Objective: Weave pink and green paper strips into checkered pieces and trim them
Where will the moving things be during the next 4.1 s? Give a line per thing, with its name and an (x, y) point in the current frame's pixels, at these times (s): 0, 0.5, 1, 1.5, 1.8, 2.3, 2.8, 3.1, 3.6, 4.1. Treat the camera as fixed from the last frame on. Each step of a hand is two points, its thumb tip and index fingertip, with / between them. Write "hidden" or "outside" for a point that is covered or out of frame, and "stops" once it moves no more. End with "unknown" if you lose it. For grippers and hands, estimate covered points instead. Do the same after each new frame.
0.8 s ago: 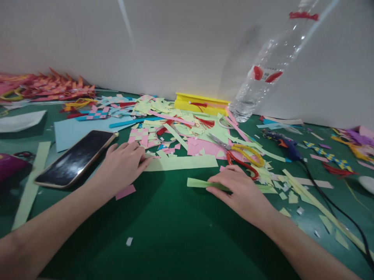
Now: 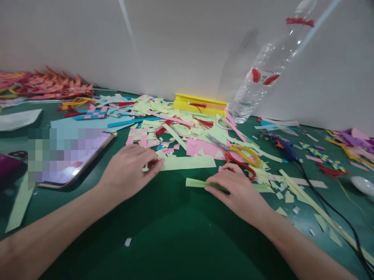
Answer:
folded light green paper strip: (224, 186) (219, 186) (215, 185) stops
left hand: (162, 161)/(153, 168) (199, 193)/(196, 181) (195, 182)/(192, 186) (195, 182)/(192, 186) (195, 183)/(192, 187) (195, 182)/(192, 189) (196, 185)/(192, 190) (197, 185)/(196, 180) (195, 184)/(193, 190) (193, 180)/(189, 188)
right hand: (207, 187)/(206, 186) (209, 185)/(207, 187) (209, 185)/(209, 185) (211, 183)/(211, 187) (210, 183)/(211, 188) (211, 184)/(212, 191) stops

